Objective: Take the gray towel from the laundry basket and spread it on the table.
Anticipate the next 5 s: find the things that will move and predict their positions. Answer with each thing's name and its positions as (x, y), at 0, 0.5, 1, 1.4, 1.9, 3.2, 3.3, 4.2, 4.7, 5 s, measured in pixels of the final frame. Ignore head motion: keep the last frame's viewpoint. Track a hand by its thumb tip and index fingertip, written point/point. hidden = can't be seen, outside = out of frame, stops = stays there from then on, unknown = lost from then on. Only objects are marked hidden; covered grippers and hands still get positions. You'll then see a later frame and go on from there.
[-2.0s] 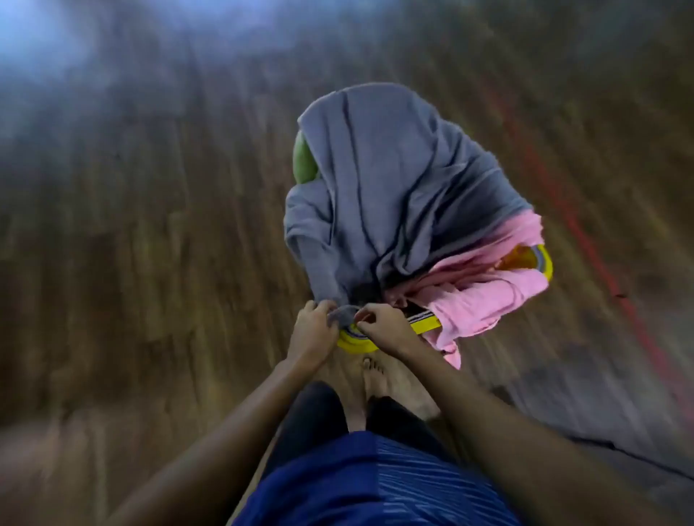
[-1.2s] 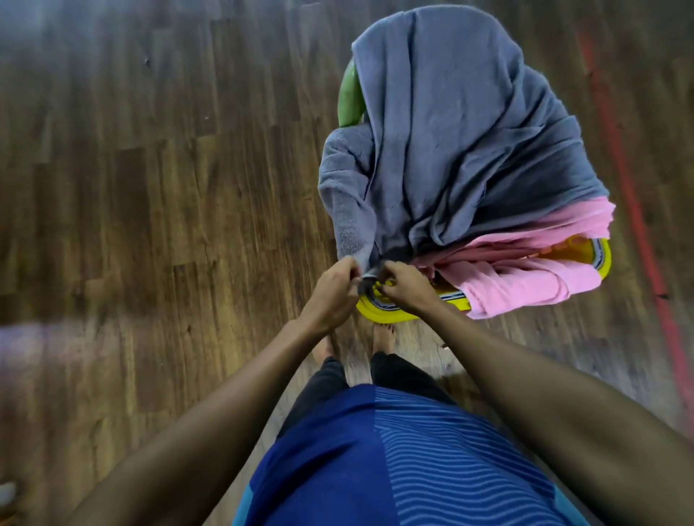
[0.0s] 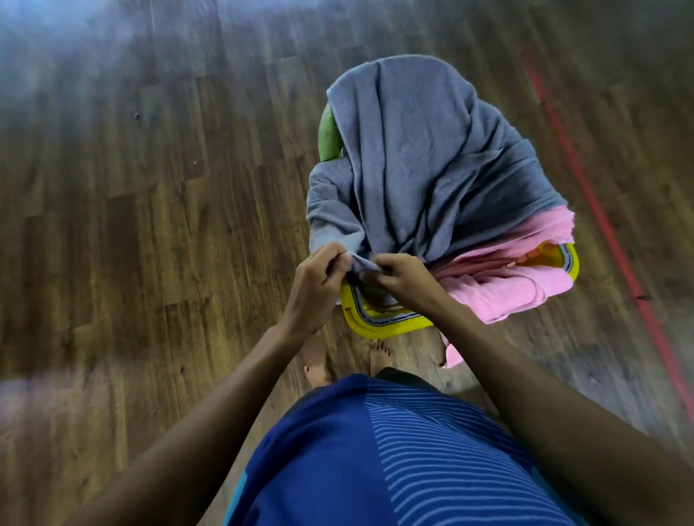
gray towel: (335, 220) (354, 255) (360, 264) (363, 280) (368, 265) (378, 254) (374, 252) (369, 238) (364, 220) (356, 220)
left hand: (346, 254)/(346, 268) (342, 252)/(347, 248) (335, 242)/(336, 261) (384, 256)/(386, 254) (323, 217)/(330, 231) (384, 166)/(394, 167) (382, 167)/(391, 171) (337, 135)/(352, 134) (330, 130)/(336, 151) (308, 127)/(340, 124)
right hand: (362, 273)/(374, 284) (376, 239)/(371, 245) (395, 263)/(409, 271) (384, 253)/(386, 253) (418, 251)/(441, 272) (392, 189)/(425, 209) (388, 192)/(420, 211) (404, 166)/(418, 195) (403, 161)/(418, 195) (416, 166)/(430, 193)

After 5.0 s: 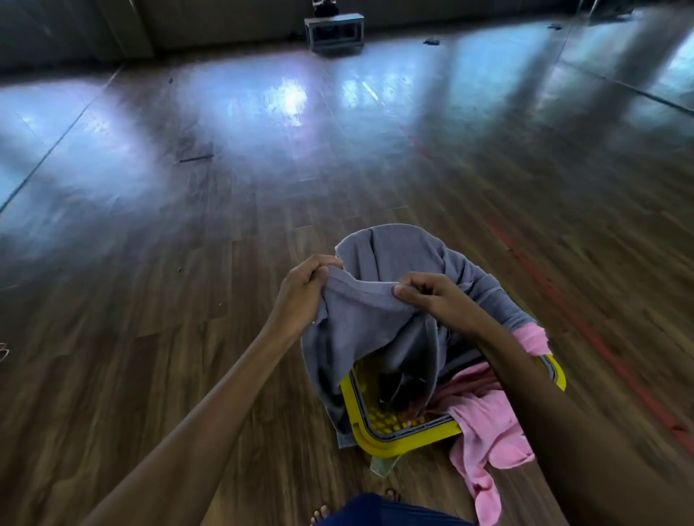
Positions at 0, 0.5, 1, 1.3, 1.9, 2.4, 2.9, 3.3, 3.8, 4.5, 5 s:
gray towel: (358, 323) (363, 320) (357, 310) (354, 326) (357, 300) (362, 298) (338, 298) (257, 426) outside outside outside
left hand: (326, 266)/(345, 263) (362, 271)/(356, 282) (332, 267)/(348, 250) (373, 278)/(376, 286) (336, 255)/(351, 255) (364, 259)/(363, 274) (312, 263)/(306, 283) (188, 382)/(195, 408) (320, 479)/(313, 499) outside unknown
right hand: (394, 286)/(408, 305) (378, 277)/(387, 293) (390, 277)/(400, 294) (375, 270)/(372, 282) (404, 268)/(408, 287) (393, 272)/(399, 284) (401, 267)/(402, 283) (295, 355)/(303, 366) (465, 501)/(466, 515) unknown

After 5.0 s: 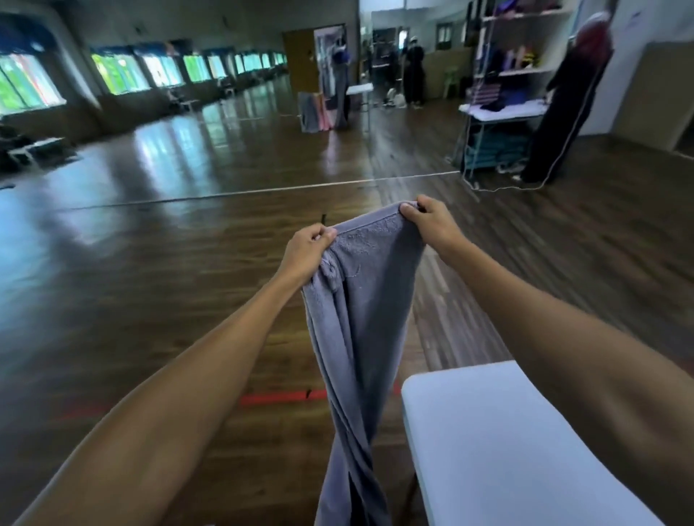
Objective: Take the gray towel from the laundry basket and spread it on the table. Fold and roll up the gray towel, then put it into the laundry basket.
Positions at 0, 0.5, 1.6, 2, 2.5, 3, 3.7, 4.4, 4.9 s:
gray towel: (360, 325) (409, 294) (571, 481) (569, 473) (554, 462) (588, 512) outside outside outside
left hand: (334, 231)/(333, 246) (343, 196)/(350, 197) outside outside (501, 504)/(478, 462) outside outside unknown
right hand: (402, 207)/(409, 221) (546, 189)/(537, 189) outside outside (651, 510)/(677, 492) outside outside unknown

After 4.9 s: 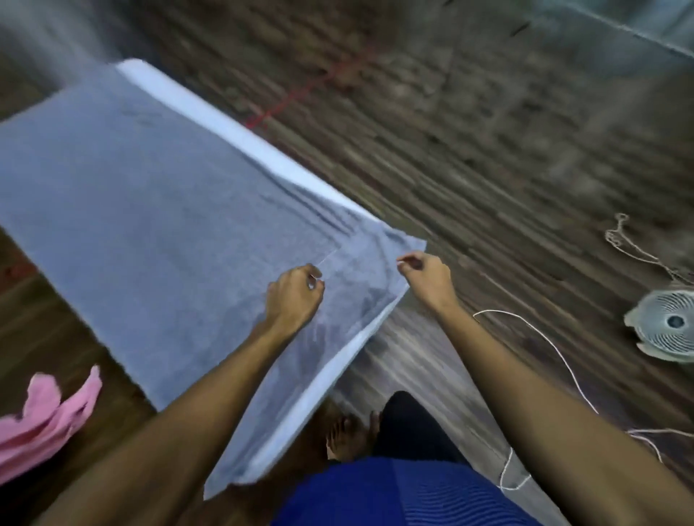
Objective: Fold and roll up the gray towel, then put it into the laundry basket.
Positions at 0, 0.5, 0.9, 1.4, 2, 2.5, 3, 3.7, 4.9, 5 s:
gray towel: (190, 244) (190, 244) (190, 244) (190, 244) (202, 219) (205, 224) (203, 201) (211, 176) (215, 161) (211, 169)
left hand: (317, 280)/(319, 275) (433, 178)/(432, 182) (410, 134)/(407, 139) (340, 183)/(340, 186) (387, 213)/(373, 220) (385, 226)/(372, 223) (380, 210)/(363, 208) (375, 194)/(366, 197) (358, 162)/(355, 163) (364, 167)/(358, 169)
right hand: (402, 266)/(398, 262) (499, 189)/(493, 188) (458, 126)/(451, 127) (360, 153)/(357, 156) (341, 191)/(337, 207) (338, 198)/(337, 203) (326, 195)/(331, 195) (368, 191)/(356, 197) (339, 154)/(334, 159) (326, 150)/(322, 157)

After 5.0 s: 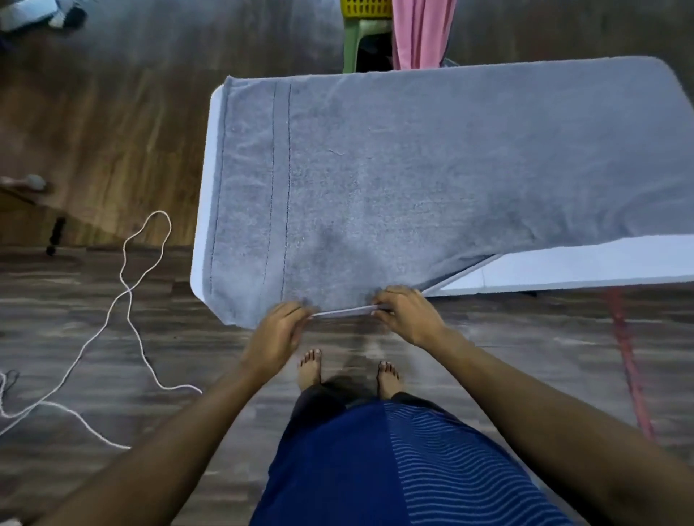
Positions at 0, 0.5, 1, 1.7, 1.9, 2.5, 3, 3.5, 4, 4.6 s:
gray towel: (428, 174) (464, 184) (455, 195) (527, 190) (535, 191) (558, 189) (557, 195) (395, 188) stops
left hand: (306, 319)/(313, 313) (415, 320)/(420, 303) (400, 320)/(404, 322) (543, 319)/(534, 321) (544, 322)/(533, 319) (654, 299)/(658, 284) (656, 302)/(654, 305) (644, 300)/(644, 301) (508, 274)/(510, 273) (223, 336)/(232, 330)
right hand: (374, 312)/(373, 304) (434, 314)/(435, 314) (521, 312)/(519, 307) (588, 310)/(575, 299) (636, 299)/(626, 291) (673, 292)/(662, 285) outside outside (567, 251)/(560, 255) (286, 276)/(280, 280)

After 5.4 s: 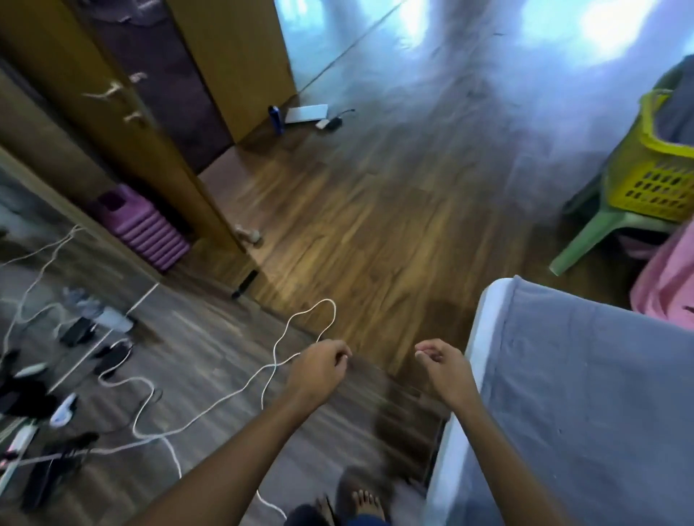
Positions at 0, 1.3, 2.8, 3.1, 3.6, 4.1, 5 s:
gray towel: (596, 412) outside outside outside outside outside outside
left hand: (343, 358)/(350, 359) (533, 267)/(537, 272) (546, 272)/(538, 269) (546, 284)/(553, 285) (483, 300)/(500, 312) (491, 285)/(498, 295) (506, 291)/(512, 299)
right hand: (418, 353)/(414, 351) (512, 314)/(527, 323) (526, 324)/(532, 329) (522, 388)/(531, 394) (429, 488)/(455, 494) (420, 516)/(453, 515) outside

